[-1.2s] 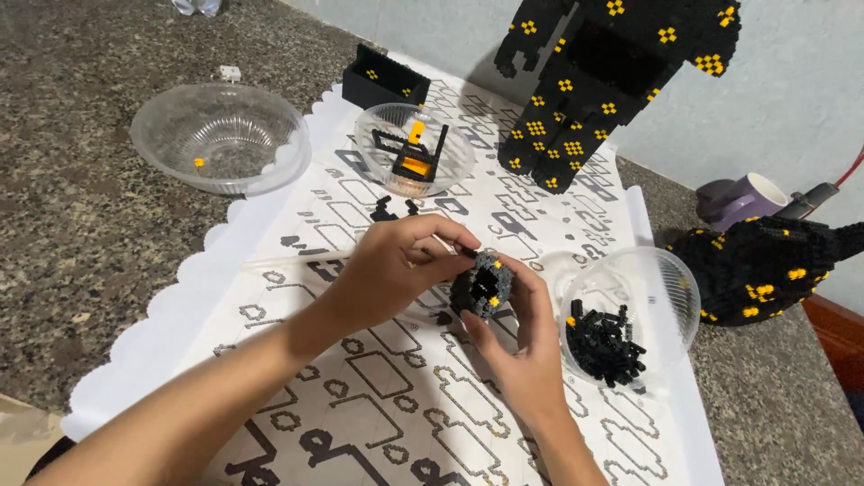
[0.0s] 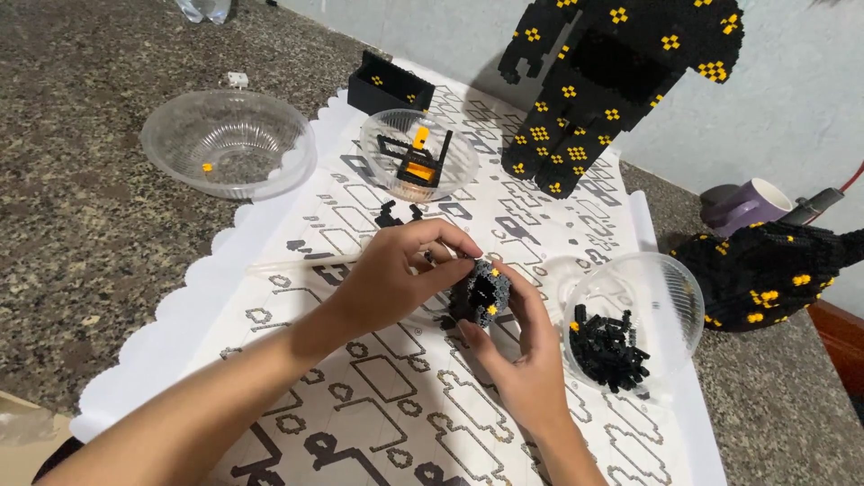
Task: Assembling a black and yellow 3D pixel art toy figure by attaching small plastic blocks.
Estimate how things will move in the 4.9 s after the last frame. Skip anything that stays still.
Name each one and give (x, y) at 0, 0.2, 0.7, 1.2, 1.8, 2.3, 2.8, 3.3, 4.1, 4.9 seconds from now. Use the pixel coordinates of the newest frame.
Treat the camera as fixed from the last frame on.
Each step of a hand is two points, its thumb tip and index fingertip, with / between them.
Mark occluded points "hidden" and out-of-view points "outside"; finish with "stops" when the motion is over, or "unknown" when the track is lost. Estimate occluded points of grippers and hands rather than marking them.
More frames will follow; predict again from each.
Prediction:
left hand: (470, 265)/(475, 260) (472, 269)/(476, 261) (471, 268)/(483, 259) (478, 281)/(492, 269) (478, 291)/(487, 279) (479, 289)/(483, 283) (476, 288)/(487, 282) (462, 283)/(474, 286) (460, 278)/(464, 279) (458, 276)/(458, 284)

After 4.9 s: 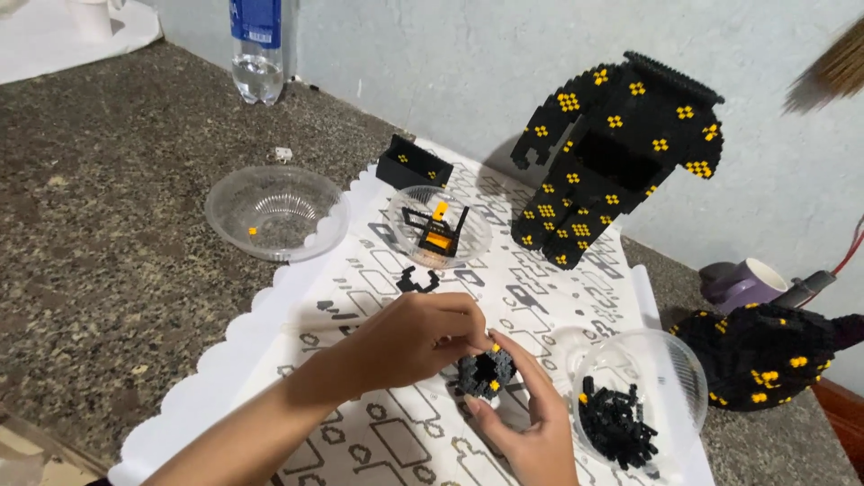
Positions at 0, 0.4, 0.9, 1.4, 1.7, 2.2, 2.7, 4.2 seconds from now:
left hand: (476, 344)/(476, 351) (477, 345)/(475, 353) (475, 344)/(472, 353) (478, 344)/(474, 354) (477, 346)/(476, 352) (475, 344)/(474, 353) (473, 341)/(470, 353) (454, 344)/(464, 349)

